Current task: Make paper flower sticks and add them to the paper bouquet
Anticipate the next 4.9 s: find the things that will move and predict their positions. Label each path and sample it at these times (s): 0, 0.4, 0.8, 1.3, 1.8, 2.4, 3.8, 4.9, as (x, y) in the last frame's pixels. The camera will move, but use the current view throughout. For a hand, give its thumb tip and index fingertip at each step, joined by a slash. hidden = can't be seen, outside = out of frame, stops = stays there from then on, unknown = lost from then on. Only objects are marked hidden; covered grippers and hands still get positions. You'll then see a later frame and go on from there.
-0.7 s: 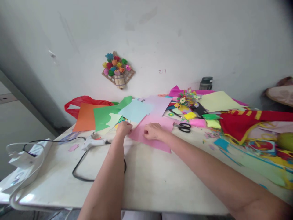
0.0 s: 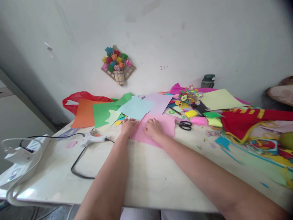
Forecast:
left hand: (138, 123)/(139, 123) (139, 123)/(139, 122) (140, 123)/(140, 122) (140, 123)/(139, 122) (140, 122)/(140, 121) (141, 122)/(140, 120) (140, 123)/(142, 120) (142, 123)/(144, 120)
right hand: (144, 127)/(147, 125) (144, 127)/(147, 125) (144, 127)/(147, 125) (144, 127)/(147, 125) (145, 127)/(147, 125) (147, 122)/(142, 119) (149, 118)/(146, 114) (144, 116)/(144, 117)

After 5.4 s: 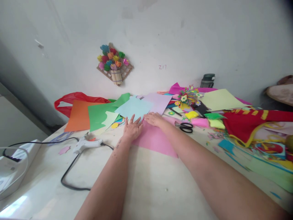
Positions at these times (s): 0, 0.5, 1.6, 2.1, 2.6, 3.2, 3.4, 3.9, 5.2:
left hand: (143, 125)/(144, 123) (146, 124)/(146, 118) (139, 129)/(140, 124) (135, 129)/(132, 123) (134, 130)/(130, 123) (133, 134)/(127, 124) unknown
right hand: (145, 118)/(143, 117) (146, 119)/(144, 119) (142, 123)/(141, 123) (141, 123)/(140, 123) (140, 124)/(141, 123) (139, 127)/(139, 126) (139, 127)/(140, 125) (139, 128)/(138, 126) (139, 131)/(137, 128)

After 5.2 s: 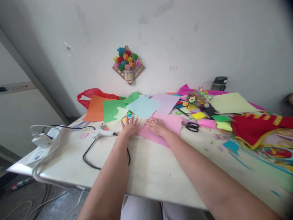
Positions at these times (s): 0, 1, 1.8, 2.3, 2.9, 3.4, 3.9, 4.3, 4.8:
left hand: (139, 124)/(138, 119) (146, 126)/(146, 120) (144, 127)/(151, 123) (145, 126)/(150, 123) (151, 125)/(151, 119) (151, 126)/(151, 121) (150, 126)/(150, 124) stops
right hand: (147, 125)/(145, 123) (150, 124)/(148, 121) (151, 120)/(149, 118) stops

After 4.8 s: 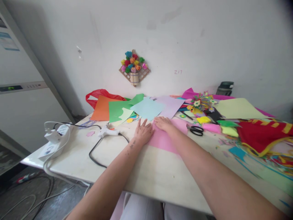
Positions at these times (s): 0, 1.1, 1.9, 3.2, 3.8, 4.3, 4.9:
white hot glue gun: (108, 132) (108, 132) (108, 132) (108, 132) (122, 119) (159, 113) (161, 113)
small rolled pink paper stick: hidden hidden (153, 122) hidden (81, 105) (148, 121) (151, 122)
left hand: (154, 129)/(154, 127) (153, 129)/(155, 127) (150, 124)/(149, 125) unknown
right hand: (156, 122)/(154, 119) (154, 124)/(153, 121) (158, 122)/(156, 117) (119, 131)/(120, 127) (123, 125)/(124, 123) (153, 117)/(155, 116) (155, 120)/(156, 118)

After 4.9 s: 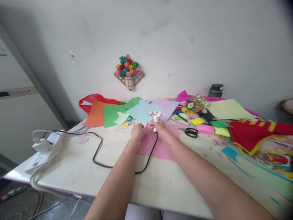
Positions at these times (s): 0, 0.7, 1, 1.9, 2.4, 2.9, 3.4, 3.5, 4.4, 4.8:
right hand: (151, 124)/(152, 122) (153, 126)/(153, 124) (155, 126)/(155, 125) (154, 128)/(156, 129) (155, 129)/(158, 130) (155, 128)/(157, 128) (154, 127)/(156, 127) stops

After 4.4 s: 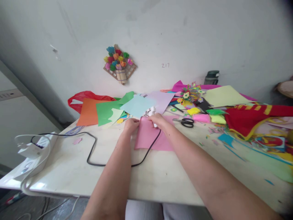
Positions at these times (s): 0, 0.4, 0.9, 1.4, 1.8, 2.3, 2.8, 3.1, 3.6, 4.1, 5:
white hot glue gun: (151, 112) (151, 112) (151, 112) (150, 113) (150, 113) (151, 113) (154, 110) (155, 110) stops
left hand: (139, 123)/(139, 122) (139, 123)/(139, 122) (139, 123)/(139, 122) (139, 124)/(139, 122) (140, 127)/(140, 125) (139, 126)/(138, 122) (140, 124)/(141, 122) (144, 124)/(142, 120) (138, 122)/(136, 113) (143, 122)/(142, 117) (140, 120)/(139, 113)
right hand: (148, 120)/(149, 120) (147, 120)/(149, 120) (148, 121)/(149, 121) (148, 122)/(150, 121) (149, 122)/(150, 121) (150, 122)/(152, 121) (151, 117)/(152, 117) (149, 116)/(150, 116) (150, 112)/(151, 113) stops

